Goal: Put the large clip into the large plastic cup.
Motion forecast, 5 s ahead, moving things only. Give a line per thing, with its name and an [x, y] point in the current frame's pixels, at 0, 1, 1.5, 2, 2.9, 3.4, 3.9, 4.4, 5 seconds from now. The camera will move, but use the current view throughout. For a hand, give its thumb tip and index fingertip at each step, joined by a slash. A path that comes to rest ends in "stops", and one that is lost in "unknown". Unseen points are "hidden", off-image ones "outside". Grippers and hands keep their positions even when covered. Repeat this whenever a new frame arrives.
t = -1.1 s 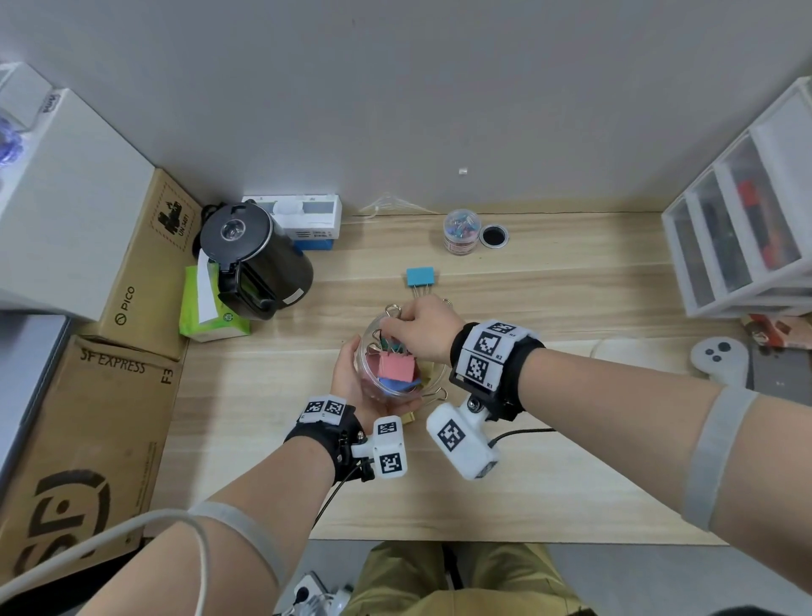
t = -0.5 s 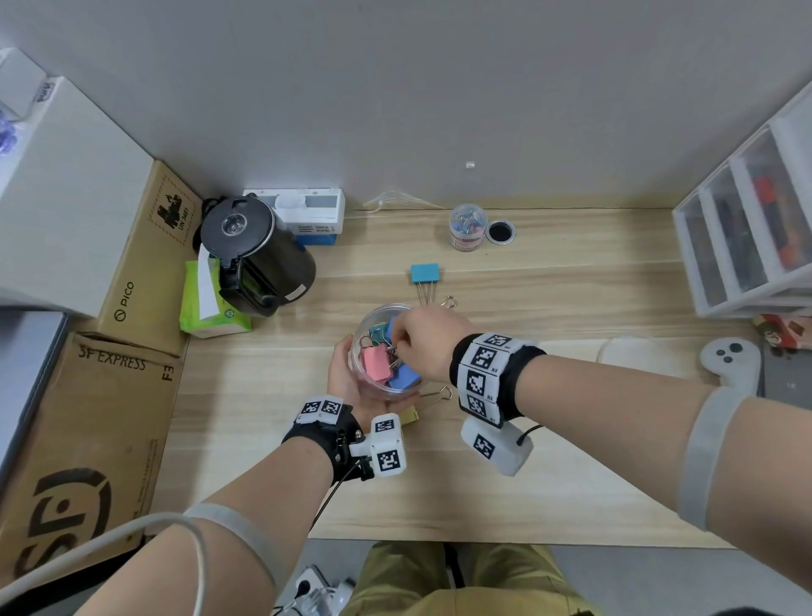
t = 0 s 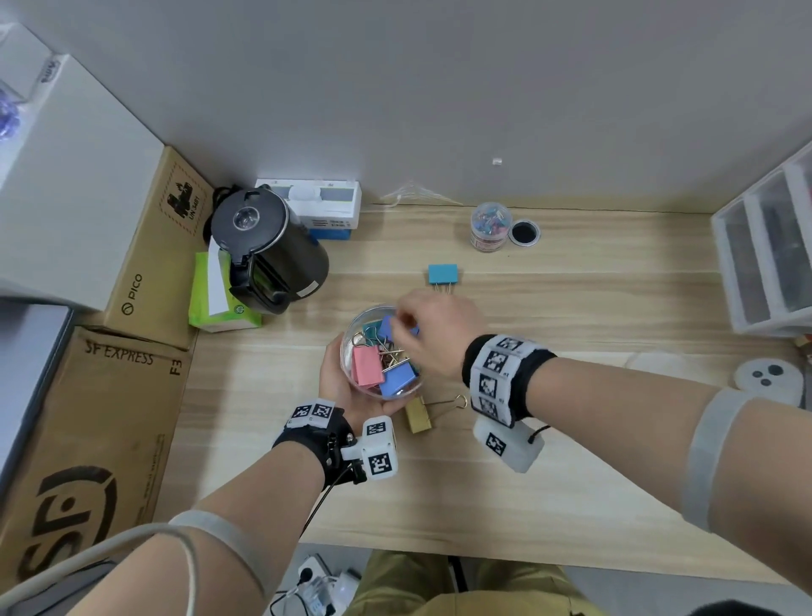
large clear plastic cup: [383, 354] [361, 348] [365, 355] [372, 370] [376, 364] [393, 356] [397, 356] [396, 368] [367, 374]
light teal binder clip: [443, 274] [440, 259] [439, 304] [450, 325] [433, 295] [382, 346] [382, 343] [387, 343] [355, 346]
teal binder clip: hidden [438, 340] [438, 340] [438, 340] [423, 308] [375, 358] [376, 354] [373, 366] [344, 375]
left hand: [354, 333]/[391, 346] [331, 331]/[372, 338] [333, 336]/[373, 345] [341, 351]/[379, 359] [340, 347]/[378, 357] [374, 339]/[409, 348] [372, 336]/[411, 348] [375, 343]/[412, 361] [343, 353]/[382, 363]
right hand: [392, 317]/[402, 325] [450, 279]/[454, 279] [463, 322]/[457, 304] [469, 356]/[475, 342] [450, 325]/[468, 332] [405, 347]/[423, 338] [403, 354]/[413, 345] [404, 361]/[410, 365] [379, 351]/[383, 350]

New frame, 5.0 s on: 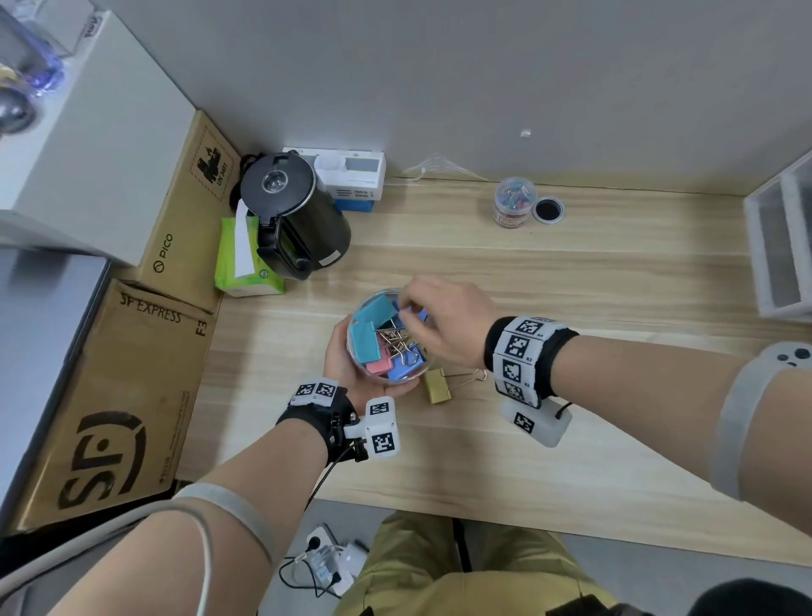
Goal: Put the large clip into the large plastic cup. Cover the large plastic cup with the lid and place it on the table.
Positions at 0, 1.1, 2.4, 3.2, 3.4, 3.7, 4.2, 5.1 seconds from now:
large clear plastic cup: [387, 339] [406, 335] [497, 326] [512, 312] [497, 318] [490, 311] [505, 312] [605, 215]
light teal binder clip: [377, 311] [388, 311] [478, 301] hidden hidden hidden hidden hidden
teal binder clip: [364, 340] [378, 339] [463, 328] hidden hidden hidden hidden hidden
yellow binder clip: [438, 385] [433, 274] [508, 303] [523, 288] hidden hidden hidden hidden
clear round plastic lid: hidden hidden [721, 344] [588, 293] [549, 304] [533, 297] [549, 298] [626, 193]
left hand: [365, 317]/[402, 329] [374, 317]/[408, 330] [474, 302]/[506, 321] [499, 286]/[525, 303] [478, 289]/[500, 305] [466, 300]/[497, 317] [481, 300]/[508, 319] [468, 258]/[489, 283]
right hand: [403, 311]/[406, 311] [453, 304]/[457, 295] [649, 362]/[690, 326] [545, 352]/[530, 253] [517, 361]/[493, 265] [480, 334]/[511, 284] [500, 348]/[506, 256] [583, 243]/[614, 180]

